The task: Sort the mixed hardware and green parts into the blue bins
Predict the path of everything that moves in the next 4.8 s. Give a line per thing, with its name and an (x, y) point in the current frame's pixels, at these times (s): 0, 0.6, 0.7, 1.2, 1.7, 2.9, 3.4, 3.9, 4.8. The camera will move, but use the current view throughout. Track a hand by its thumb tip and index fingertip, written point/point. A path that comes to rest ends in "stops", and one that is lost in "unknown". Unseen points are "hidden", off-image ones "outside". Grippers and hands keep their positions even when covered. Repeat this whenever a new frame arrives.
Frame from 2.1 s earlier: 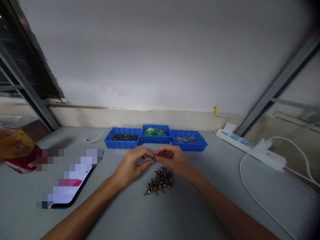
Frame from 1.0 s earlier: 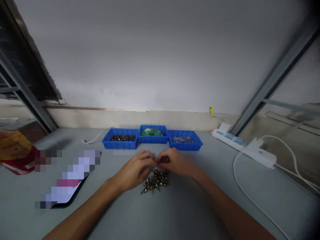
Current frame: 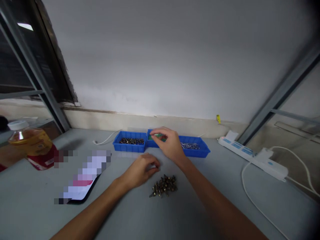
dark metal screw: (155, 167) (155, 159) (155, 160) hidden hidden hidden hidden hidden hidden
dark metal screw: hidden hidden hidden hidden hidden hidden (153, 163) (147, 147) hidden
dark metal screw: (153, 195) (153, 195) (153, 195) (153, 195) (153, 195) (153, 195) (153, 195) (153, 195) (144, 203)
left hand: (158, 169)/(160, 169) (156, 159)/(155, 156) (156, 159)/(155, 156) (140, 143)/(142, 138) (155, 186)/(158, 184) (149, 183)/(152, 186) (152, 165)/(154, 169) (147, 146)/(149, 147) (141, 201)/(145, 186)
right hand: (153, 137)/(150, 137) (171, 175)/(167, 172) (173, 177)/(169, 175) (173, 178)/(170, 177) (168, 170)/(170, 169) (155, 145)/(153, 143) (161, 160)/(160, 162) (156, 163)/(154, 165) (160, 175)/(151, 172)

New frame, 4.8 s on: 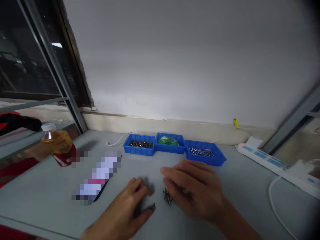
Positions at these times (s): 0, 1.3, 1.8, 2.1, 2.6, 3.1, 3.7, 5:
dark metal screw: (153, 208) (161, 155) hidden hidden hidden hidden hidden hidden
left hand: (149, 206)/(153, 191) (158, 157)/(157, 157) (147, 137)/(148, 135) (162, 177)/(163, 177) (165, 195)/(169, 195) (166, 180)/(164, 179) (153, 149)/(153, 149) (165, 185)/(170, 186)
right hand: (169, 182)/(159, 177) outside (183, 180)/(178, 177) (184, 188)/(178, 184) (184, 188)/(180, 187) (179, 179)/(181, 180) (182, 179)/(179, 179) (178, 167)/(177, 167)

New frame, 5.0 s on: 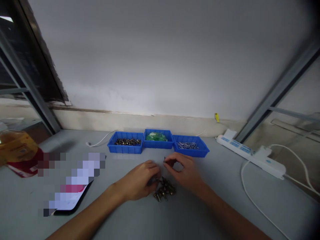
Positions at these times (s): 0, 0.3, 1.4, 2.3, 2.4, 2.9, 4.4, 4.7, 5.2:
dark metal screw: (165, 160) (148, 135) hidden hidden hidden hidden hidden hidden hidden
dark metal screw: hidden (156, 178) (152, 162) hidden hidden hidden hidden hidden hidden
dark metal screw: hidden hidden hidden (163, 167) (164, 161) (172, 156) hidden hidden hidden
left hand: (154, 183)/(159, 183) (154, 180)/(157, 183) (157, 166)/(151, 162) (156, 177)/(161, 176) (161, 185)/(169, 183) (160, 180)/(162, 182) (152, 163)/(153, 164) (157, 166)/(157, 168) (155, 165)/(156, 166)
right hand: (166, 163)/(166, 163) (148, 138)/(149, 135) (166, 180)/(161, 180) (167, 167)/(161, 167) (168, 161)/(163, 160) (176, 158)/(176, 153) (174, 173)/(165, 174) (174, 181)/(166, 181) (167, 177)/(168, 175)

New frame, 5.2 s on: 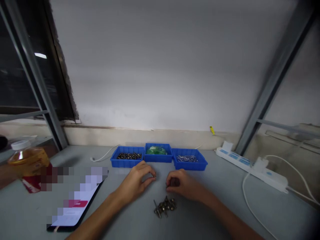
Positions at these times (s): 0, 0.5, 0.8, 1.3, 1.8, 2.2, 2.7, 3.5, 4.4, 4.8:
dark metal screw: (155, 177) (154, 175) (147, 163) hidden hidden hidden hidden hidden hidden hidden
dark metal screw: hidden (165, 181) (165, 180) (167, 173) hidden hidden hidden hidden hidden hidden
left hand: (155, 178)/(156, 179) (155, 177)/(154, 175) (146, 163)/(147, 162) (154, 197)/(157, 193) (152, 215)/(159, 215) (153, 209)/(159, 208) (155, 187)/(155, 182) (156, 185)/(151, 183) (147, 165)/(148, 159) (153, 207)/(161, 206)
right hand: (167, 191)/(168, 189) (166, 185)/(167, 186) (165, 184)/(167, 184) (167, 175)/(167, 166) (155, 174)/(155, 174) (148, 163)/(147, 165) (174, 204)/(165, 197) (168, 195)/(168, 193) (165, 178)/(165, 180) (166, 174)/(167, 170)

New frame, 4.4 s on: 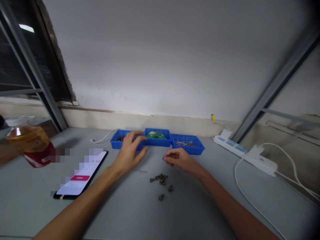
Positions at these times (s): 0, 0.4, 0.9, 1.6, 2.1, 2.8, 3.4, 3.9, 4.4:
dark metal screw: hidden hidden hidden hidden (164, 174) (166, 162) (162, 148) (154, 125) hidden
left hand: (146, 146)/(148, 141) (150, 183)/(158, 182) (153, 179)/(154, 182) (150, 173)/(153, 175) (153, 156)/(153, 158) (160, 185)/(161, 183) (159, 198)/(160, 198) (162, 182)/(163, 182) (159, 162)/(158, 165)
right hand: (163, 159)/(163, 161) (164, 155)/(165, 152) (164, 152)/(164, 153) (156, 152)/(153, 153) (166, 180)/(163, 176) (168, 164)/(165, 164) (164, 150)/(162, 149) (155, 125)/(152, 124) (168, 173)/(158, 173)

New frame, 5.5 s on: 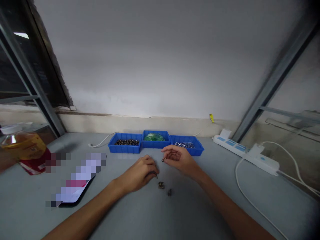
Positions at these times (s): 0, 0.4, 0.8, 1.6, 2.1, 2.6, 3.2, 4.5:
dark metal screw: (170, 193) (170, 193) (170, 193) (170, 193) (170, 193) (170, 193) (170, 193) (161, 176)
dark metal screw: (163, 160) (155, 123) hidden hidden hidden hidden hidden hidden
dark metal screw: hidden hidden hidden (159, 182) (158, 166) (165, 145) hidden hidden
left hand: (157, 175)/(159, 177) (156, 179)/(154, 178) (156, 174)/(155, 175) (138, 148)/(141, 146) (154, 173)/(157, 172) (160, 180)/(165, 186) (158, 177)/(162, 180) (148, 182)/(146, 177)
right hand: (165, 161)/(162, 153) (156, 124)/(154, 120) (150, 146)/(146, 145) (163, 189)/(158, 184) (158, 169)/(156, 167) (165, 148)/(161, 144) (156, 133)/(154, 134) (164, 178)/(162, 177)

